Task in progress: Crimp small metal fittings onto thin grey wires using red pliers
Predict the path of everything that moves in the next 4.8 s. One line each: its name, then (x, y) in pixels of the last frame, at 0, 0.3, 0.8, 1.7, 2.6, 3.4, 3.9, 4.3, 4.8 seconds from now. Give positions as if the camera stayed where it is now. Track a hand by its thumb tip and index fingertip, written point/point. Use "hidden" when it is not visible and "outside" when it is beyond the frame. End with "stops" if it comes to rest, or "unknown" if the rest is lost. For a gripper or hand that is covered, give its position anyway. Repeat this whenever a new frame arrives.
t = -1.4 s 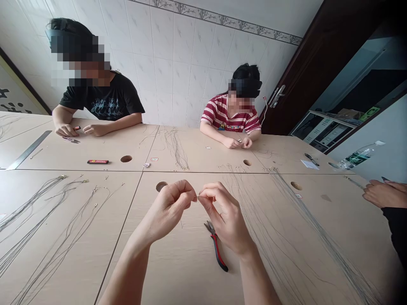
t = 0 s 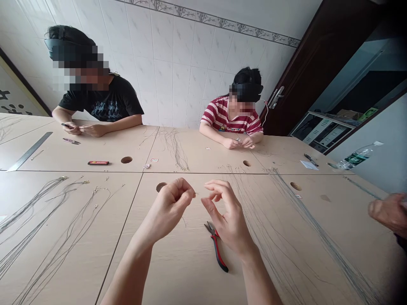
red and black pliers: (216, 242) (216, 242) (224, 233) (209, 201) (212, 199) (214, 199) (217, 198) (218, 196) (221, 195)
thin grey wire with metal fitting: (195, 194) (189, 187) (188, 186) (197, 185) (196, 184) (201, 186) (201, 187) (201, 188) (203, 186)
left hand: (190, 192)/(189, 200) (184, 188)/(184, 194) (185, 186)/(184, 193) (194, 189)/(192, 196) (194, 189)/(194, 195) (198, 190)/(201, 193) (198, 192)/(205, 192) (198, 192)/(205, 194) (203, 189)/(205, 193)
right hand: (206, 197)/(205, 189) (207, 246)/(219, 222) (225, 225)/(217, 229) (207, 218)/(204, 195) (210, 214)/(204, 198) (212, 212)/(207, 198) stops

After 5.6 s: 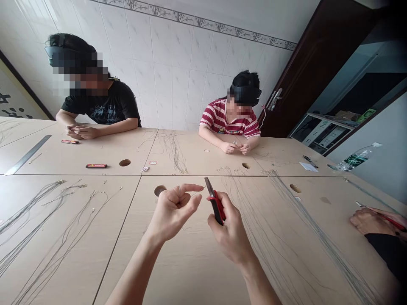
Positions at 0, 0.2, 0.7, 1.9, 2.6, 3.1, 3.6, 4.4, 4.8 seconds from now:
red and black pliers: (215, 201) (212, 202) (221, 196) (225, 195) (229, 196) (226, 196) (229, 195) (224, 198) (223, 198)
thin grey wire with metal fitting: (185, 190) (199, 189) (201, 190) (202, 194) stops
left hand: (199, 194)/(203, 194) (197, 190)/(200, 192) (197, 190)/(199, 198) (197, 192)/(198, 199) (197, 194)/(196, 203) (194, 190)/(195, 199) (199, 196)/(199, 205) (195, 194)/(192, 203) (198, 191)/(195, 200)
right hand: (213, 214)/(207, 200) (210, 217)/(204, 204) (204, 193)/(211, 196) (206, 193)/(216, 201) (209, 192)/(219, 198) (206, 194)/(216, 199) (209, 191)/(219, 198) (203, 195)/(214, 201) (204, 194)/(213, 201)

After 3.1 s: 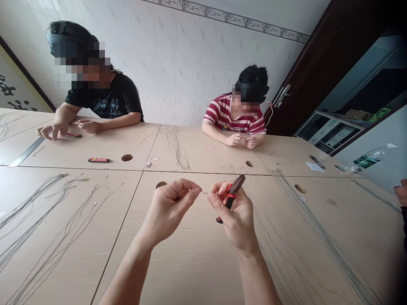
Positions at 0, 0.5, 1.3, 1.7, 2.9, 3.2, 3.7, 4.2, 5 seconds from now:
red and black pliers: (231, 196) (235, 195) (229, 198) (228, 197) (232, 197) (229, 199) (225, 201) (221, 203) (217, 205)
left hand: (198, 189)/(198, 197) (203, 195)/(202, 204) (198, 193)/(195, 202) (202, 189)/(198, 199) (200, 197)/(202, 200) (200, 194)/(199, 204) (201, 195)/(198, 204) (199, 192)/(194, 202) (198, 191)/(191, 203)
right hand: (210, 193)/(220, 199) (213, 189)/(223, 198) (207, 194)/(219, 201) (208, 193)/(217, 201) (210, 195)/(222, 204) (209, 196)/(219, 202) (207, 197)/(208, 205) (208, 198)/(212, 207) (208, 200)/(208, 206)

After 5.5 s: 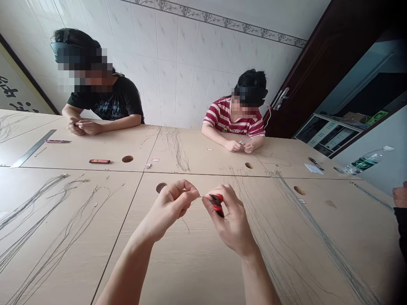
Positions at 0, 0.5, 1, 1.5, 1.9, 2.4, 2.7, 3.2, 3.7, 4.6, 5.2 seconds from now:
red and black pliers: (217, 204) (218, 203) (224, 202) (224, 204) (230, 202) stops
left hand: (197, 190)/(192, 200) (201, 192)/(197, 200) (202, 195)/(198, 204) (202, 199)/(203, 204) (201, 198)/(204, 199) (200, 196)/(199, 204) (198, 196)/(200, 202) (204, 201)/(205, 197) (201, 200)/(207, 201) (202, 201)/(204, 200) (202, 200)/(202, 206)

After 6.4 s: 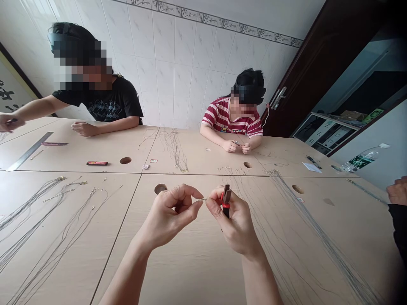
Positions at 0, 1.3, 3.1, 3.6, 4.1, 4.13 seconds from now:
red and black pliers: (226, 205) (218, 203) (225, 198) (215, 181) (192, 169) (191, 169)
thin grey wire with metal fitting: (203, 199) (199, 200) (194, 193) (186, 188) (173, 172) (173, 172)
left hand: (198, 202)/(200, 203) (198, 197)/(196, 205) (118, 192)/(112, 219) unknown
right hand: (208, 198)/(212, 209) (203, 198)/(209, 209) (213, 193)/(215, 202) (204, 178)/(208, 186) (183, 167)/(186, 176) (182, 167)/(186, 175)

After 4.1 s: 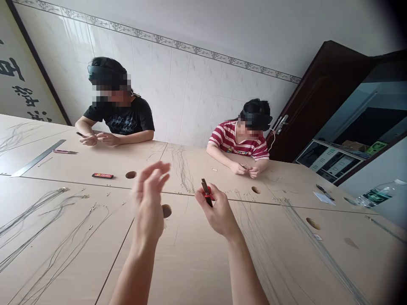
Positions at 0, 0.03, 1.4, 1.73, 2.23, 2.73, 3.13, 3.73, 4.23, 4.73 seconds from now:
red and black pliers: (207, 194) (206, 194) (217, 196) (221, 193) (236, 191) (215, 200) (213, 203) (211, 204) (204, 207) (205, 210)
thin grey wire with metal fitting: (187, 195) (186, 195) (193, 197) (197, 195) (220, 199) (183, 221) (193, 216) (189, 202) (181, 205) (183, 208)
left hand: (157, 170)/(164, 163) (164, 170)/(172, 167) (159, 222)/(162, 200) (156, 192)/(173, 189) unknown
right hand: (197, 191)/(200, 201) (197, 191)/(200, 200) (209, 192)/(210, 200) (213, 190)/(214, 198) (231, 190)/(234, 195) (205, 197)/(208, 205) (202, 200)/(203, 208) (202, 201)/(204, 210) (194, 205)/(197, 215) (196, 207)/(199, 217)

